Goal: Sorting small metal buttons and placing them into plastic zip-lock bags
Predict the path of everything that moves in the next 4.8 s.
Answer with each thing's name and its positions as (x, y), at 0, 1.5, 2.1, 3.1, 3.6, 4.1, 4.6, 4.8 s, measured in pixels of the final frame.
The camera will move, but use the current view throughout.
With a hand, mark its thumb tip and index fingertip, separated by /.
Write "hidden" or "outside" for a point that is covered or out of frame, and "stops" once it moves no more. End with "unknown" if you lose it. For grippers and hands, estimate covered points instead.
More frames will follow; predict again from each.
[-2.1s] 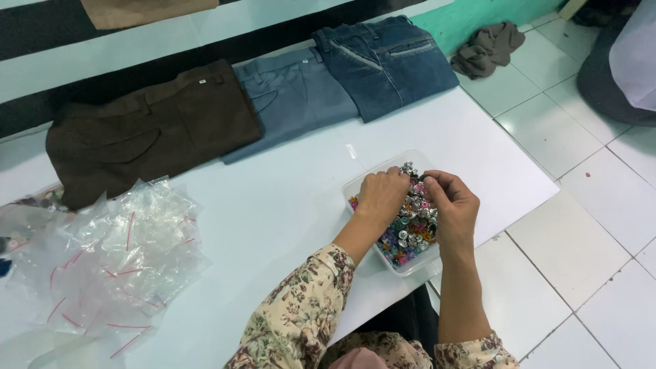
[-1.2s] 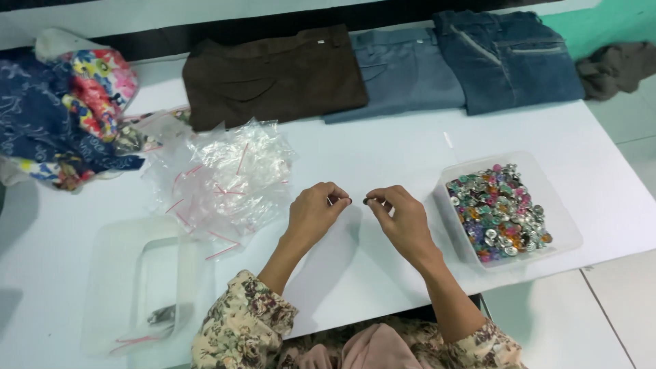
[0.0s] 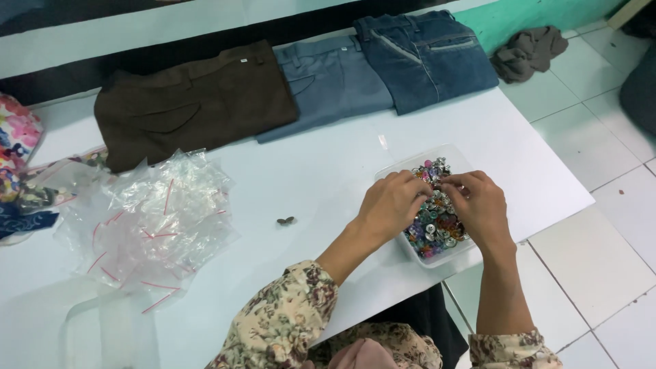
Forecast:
brass metal button: hidden hidden hidden hidden hidden (312, 232) (281, 240) (279, 241)
dark bronze metal button: hidden hidden (469, 169) (471, 168) (471, 171) (424, 189) (296, 238) (292, 237)
left hand: (424, 198)/(426, 192) (420, 192)/(415, 191) (445, 205)/(448, 186) (443, 185)/(443, 184) (440, 195)/(443, 186) (316, 241)/(321, 225) (283, 247)/(279, 235) (283, 246)/(279, 234)
right hand: (442, 187)/(444, 181) (442, 181)/(443, 182) (473, 168)/(473, 167) (476, 169)/(475, 167) (476, 171)/(474, 170) (429, 194)/(428, 189) (297, 237)/(299, 235) (294, 238)/(297, 236)

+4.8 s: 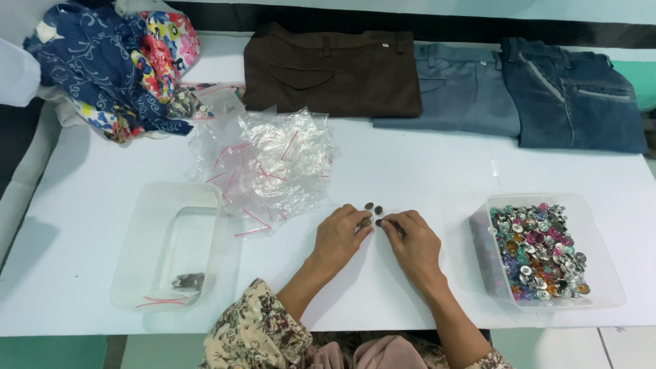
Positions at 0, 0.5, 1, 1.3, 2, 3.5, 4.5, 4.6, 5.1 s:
dark bronze metal button: (379, 222) (368, 212) stops
left hand: (369, 227)/(368, 215) (372, 223)/(375, 211) (524, 258)/(533, 250) (532, 255)/(540, 252) (527, 247)/(532, 249) (356, 231)/(353, 228) (518, 250)/(518, 250) (513, 246)/(513, 246) (505, 248)/(507, 247)
right hand: (384, 223)/(385, 223) (396, 227)/(396, 221) (556, 273)/(561, 261) (558, 272)/(556, 265) (547, 280)/(544, 268) (376, 230)/(370, 225) (552, 256)/(551, 251) (548, 256)/(543, 249) (569, 275)/(566, 269)

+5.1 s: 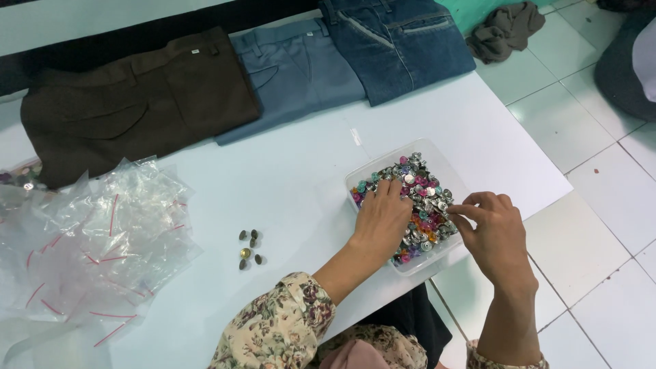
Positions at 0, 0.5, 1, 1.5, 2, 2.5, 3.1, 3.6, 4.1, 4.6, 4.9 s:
dark bronze metal button: hidden hidden hidden (263, 213) (254, 221) (251, 218) (247, 214) stops
dark bronze metal button: hidden hidden hidden hidden hidden hidden hidden hidden hidden (257, 275) (231, 281)
dark bronze metal button: hidden hidden hidden hidden hidden hidden hidden hidden hidden (276, 267) (256, 273)
left hand: (397, 216)/(397, 214) (403, 206)/(403, 203) (419, 203)/(417, 197) (237, 215)/(234, 212) (239, 224)/(239, 223) (247, 224)/(248, 217) (385, 218)/(389, 218) (369, 214)/(373, 214) (377, 211)/(378, 209) (255, 276)/(251, 281) (217, 281)/(221, 296)
right hand: (453, 217)/(449, 213) (442, 214)/(442, 209) (432, 193)/(434, 191) (261, 213)/(262, 210) (252, 220)/(255, 217) (263, 236)/(257, 226) (407, 223)/(397, 213) (395, 223)/(393, 214) (396, 213)/(396, 205) (282, 268)/(279, 264) (261, 272)/(257, 267)

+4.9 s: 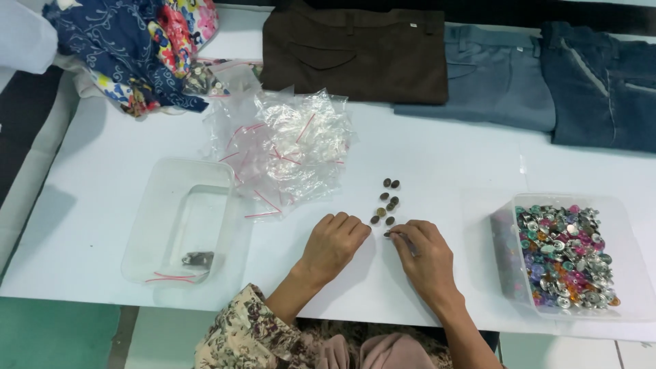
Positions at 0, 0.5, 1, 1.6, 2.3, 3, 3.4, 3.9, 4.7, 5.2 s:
small clear zip-lock bag with red seal: hidden hidden hidden (360, 154) (381, 157) (381, 171) (383, 175) (383, 177) (373, 167) (371, 166)
left hand: (359, 223)/(358, 237) (353, 220)/(345, 221) (302, 204)/(300, 202) (327, 206)/(323, 194) (377, 160)/(374, 155) (372, 165)/(365, 177) (399, 183)/(379, 141) (392, 179)/(383, 157) (387, 175)/(373, 143) (385, 173)/(371, 141)
right hand: (396, 236)/(393, 230) (392, 224)/(388, 217) (320, 175)/(334, 157) (393, 152)/(385, 150) (400, 168)/(402, 151) (395, 184)/(393, 178) (396, 183)/(396, 182) (410, 175)/(404, 163) (391, 187)/(389, 181) (380, 190)/(379, 188)

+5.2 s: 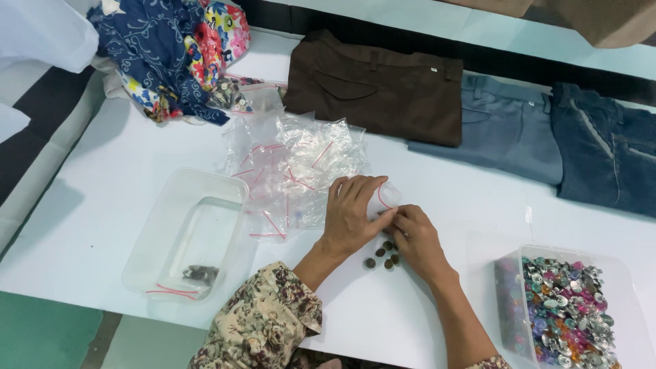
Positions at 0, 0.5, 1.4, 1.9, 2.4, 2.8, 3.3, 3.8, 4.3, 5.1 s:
small clear zip-lock bag with red seal: (382, 200) (383, 200) (394, 209) (377, 193) (394, 207) (396, 210) (377, 195) (381, 201) (398, 216) (367, 186)
left hand: (396, 208)/(386, 176) (396, 209)/(387, 177) (406, 222)/(398, 187) (392, 200)/(378, 171) (405, 218)/(398, 185) (406, 223)/(402, 189) (393, 204)/(379, 173) (398, 210)/(385, 176) (408, 228)/(405, 195) (383, 194)/(368, 166)
right hand: (387, 224)/(386, 222) (402, 213)/(401, 208) (424, 210)/(424, 202) (389, 230)/(386, 224) (423, 213)/(422, 204) (417, 216)/(415, 205) (403, 233)/(405, 220) (398, 234)/(394, 228) (419, 221)/(421, 205) (382, 278)/(380, 272)

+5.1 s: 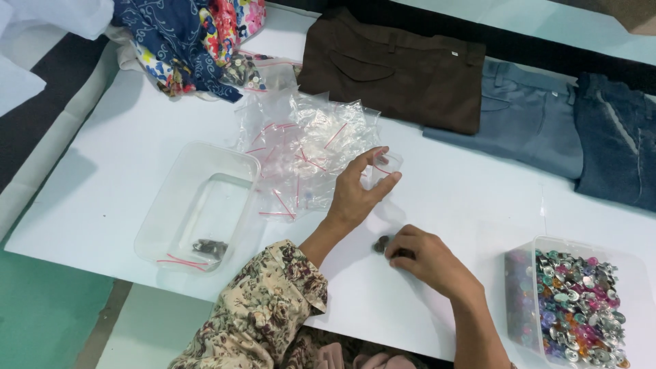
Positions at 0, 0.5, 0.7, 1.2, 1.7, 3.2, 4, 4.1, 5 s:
small clear zip-lock bag with red seal: (381, 169) (404, 194) (414, 207) (414, 209) (413, 206) (415, 213) (408, 218) (420, 209) (449, 204)
left hand: (397, 179)/(383, 150) (417, 207)/(412, 171) (426, 219)/(424, 186) (424, 223)/(425, 189) (425, 219)/(423, 184) (429, 226)/(428, 191) (403, 195)/(430, 192) (406, 188)/(433, 189) (426, 217)/(426, 206)
right hand: (390, 263)/(389, 257) (419, 231)/(419, 220) (442, 215)/(444, 207) (436, 212)/(436, 206) (440, 211)/(438, 198) (435, 214)/(435, 208) (407, 218)/(411, 210) (430, 208)/(429, 209) (434, 204)/(434, 197)

